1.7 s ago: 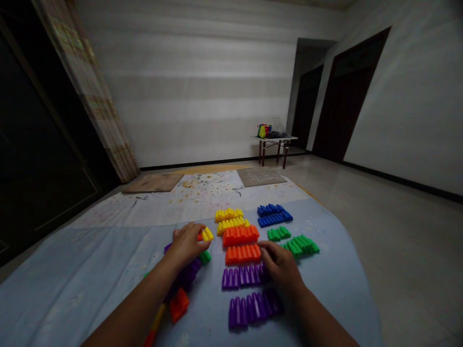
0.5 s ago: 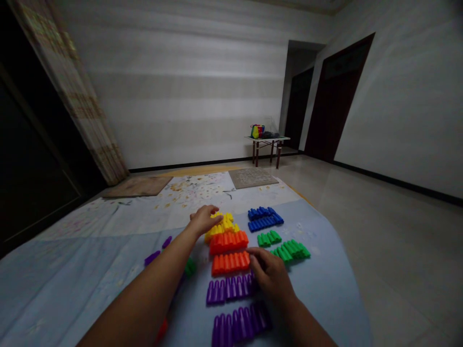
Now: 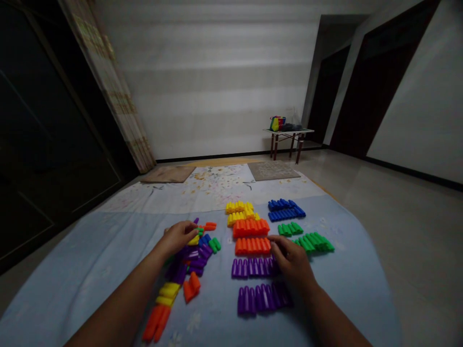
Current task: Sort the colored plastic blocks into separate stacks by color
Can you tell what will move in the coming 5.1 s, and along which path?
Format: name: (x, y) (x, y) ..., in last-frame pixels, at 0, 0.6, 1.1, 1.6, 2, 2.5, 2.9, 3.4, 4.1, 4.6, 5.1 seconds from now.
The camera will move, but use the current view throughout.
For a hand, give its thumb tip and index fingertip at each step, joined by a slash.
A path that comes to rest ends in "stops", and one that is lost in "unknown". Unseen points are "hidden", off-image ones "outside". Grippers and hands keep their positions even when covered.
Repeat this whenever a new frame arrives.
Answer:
yellow block piece: (194, 241) (192, 237) (196, 234) (200, 241) (207, 238) (212, 231) (236, 208) (240, 211) (233, 216) stops
orange three-block piece: (192, 287) (192, 287) (192, 287) (192, 287) (192, 287) (192, 287) (192, 287) (192, 287) (192, 287) (197, 279) (227, 273)
left hand: (199, 230)/(199, 230) (199, 239)/(192, 240) (199, 235)/(197, 240) (194, 239)/(199, 231) (206, 234)/(201, 236) (213, 237)/(215, 225) (236, 214)/(235, 204) (243, 216)/(241, 208) (193, 231)/(194, 232) (200, 286)/(205, 274) (228, 277)/(230, 263)

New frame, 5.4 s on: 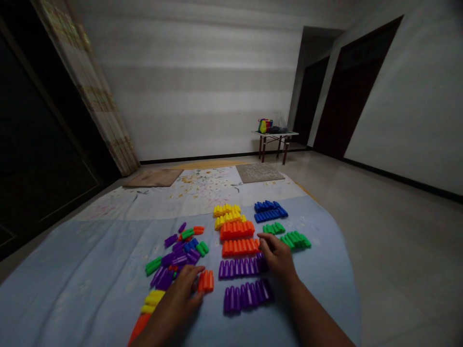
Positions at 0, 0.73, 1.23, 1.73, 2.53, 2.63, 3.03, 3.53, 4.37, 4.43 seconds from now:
orange three-block piece: (206, 281) (220, 246) (241, 221) (240, 222) (231, 228) stops
yellow block pair: (153, 302) (153, 302) (153, 302) (153, 302) (153, 302) (153, 302) (153, 302) (153, 302) (181, 257) (187, 251)
orange block pair: (140, 329) (140, 329) (140, 329) (140, 329) (140, 329) (140, 329) (140, 329) (140, 329) (175, 267) (176, 261)
left hand: (203, 291)/(206, 270) (220, 254)/(221, 240) (242, 226)/(242, 214) (242, 228)/(242, 214) (180, 254)/(181, 249) (180, 262)/(180, 254) (187, 263)/(188, 262) (172, 265)/(169, 271) (179, 269)/(185, 246) (182, 265)/(188, 240)

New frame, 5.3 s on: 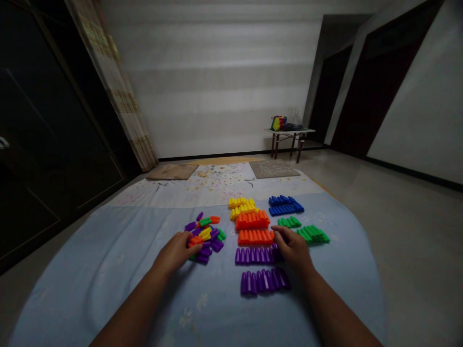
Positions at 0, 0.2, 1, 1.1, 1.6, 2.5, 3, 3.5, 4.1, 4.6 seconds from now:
yellow block pair: (205, 233) (205, 233) (205, 233) (205, 233) (205, 233) (205, 233) (203, 236) (222, 215) (239, 195) (237, 201)
orange block pair: (196, 241) (197, 239) (245, 215) (244, 215) (245, 216) (245, 216) hidden hidden hidden hidden
left hand: (200, 245)/(196, 243) (201, 243)/(200, 235) (248, 221)/(249, 208) (248, 221)/(248, 206) (208, 228)/(211, 230) (217, 254)/(222, 264) (222, 262)/(225, 274) stops
right hand: (276, 234)/(271, 230) (277, 233)/(271, 230) (278, 231)/(272, 228) (278, 231)/(271, 227) (277, 232)/(271, 230) (248, 237)/(243, 234) (205, 241)/(200, 231) unknown

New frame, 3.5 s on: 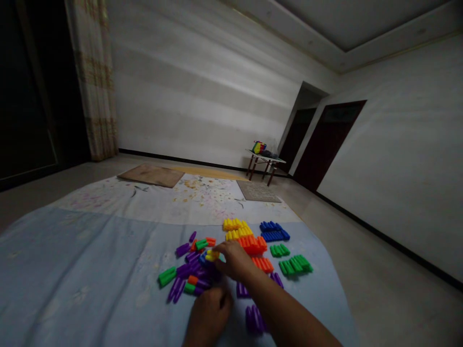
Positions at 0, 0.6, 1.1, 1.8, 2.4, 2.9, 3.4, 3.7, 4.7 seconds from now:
yellow block pair: (223, 238) (239, 217) (237, 223) (237, 223) (237, 223) (237, 223) hidden hidden hidden
purple block piece: hidden (217, 275) (217, 275) (217, 275) (215, 276) (214, 277) (227, 254) (255, 257) (270, 281)
left hand: (225, 295)/(228, 308) (225, 293)/(225, 311) (225, 292)/(225, 311) (229, 298)/(230, 313) (232, 305)/(232, 313) (232, 306)/(233, 315) (231, 301)/(230, 314) (232, 298)/(228, 315) (233, 296)/(225, 314)

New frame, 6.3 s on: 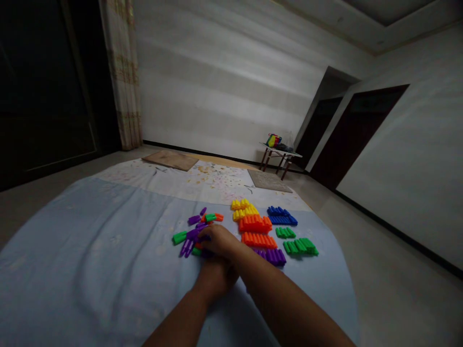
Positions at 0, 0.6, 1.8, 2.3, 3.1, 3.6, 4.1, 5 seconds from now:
purple block piece: (203, 241) (231, 240) (263, 250) hidden hidden hidden hidden hidden
purple block piece: hidden (220, 244) (220, 244) (220, 244) (227, 245) (226, 259) (261, 239) (257, 250)
left hand: (236, 268)/(239, 266) (235, 268)/(233, 276) (236, 265)/(231, 277) (236, 268)/(233, 278) (191, 230)/(195, 226) (178, 232)/(182, 225) stops
right hand: (204, 244)/(198, 241) (235, 237)/(229, 230) (265, 259)/(259, 248) (249, 249)/(242, 240) (229, 250)/(227, 246) (228, 269)/(220, 253) (262, 244)/(257, 234) (258, 256)/(251, 246)

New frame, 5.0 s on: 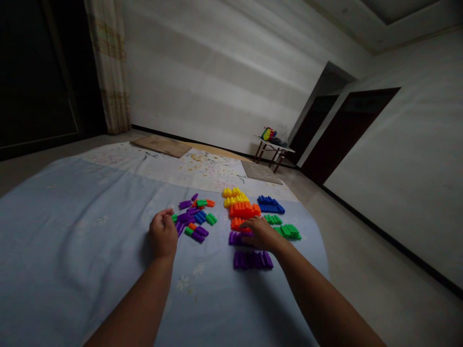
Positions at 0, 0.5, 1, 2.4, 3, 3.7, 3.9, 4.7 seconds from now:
purple block row: (200, 234) (200, 233) (209, 241) (218, 235) (213, 246) (212, 244) (216, 233) (234, 218)
green and orange block piece: (190, 229) (190, 229) (200, 249) (202, 215) (208, 219) (211, 226) stops
left hand: (167, 217)/(172, 211) (167, 217)/(173, 211) (169, 217)/(174, 212) (206, 217)/(205, 216) (209, 220)/(208, 219) (209, 223)/(209, 224) (214, 224)/(214, 227) (213, 221)/(215, 225)
right hand: (245, 239)/(239, 230) (202, 238)/(203, 234) (214, 237)/(208, 231) (218, 246)/(215, 230) (215, 226)/(214, 222) (215, 244)/(213, 240) (218, 234)/(217, 230) (232, 229)/(234, 211)

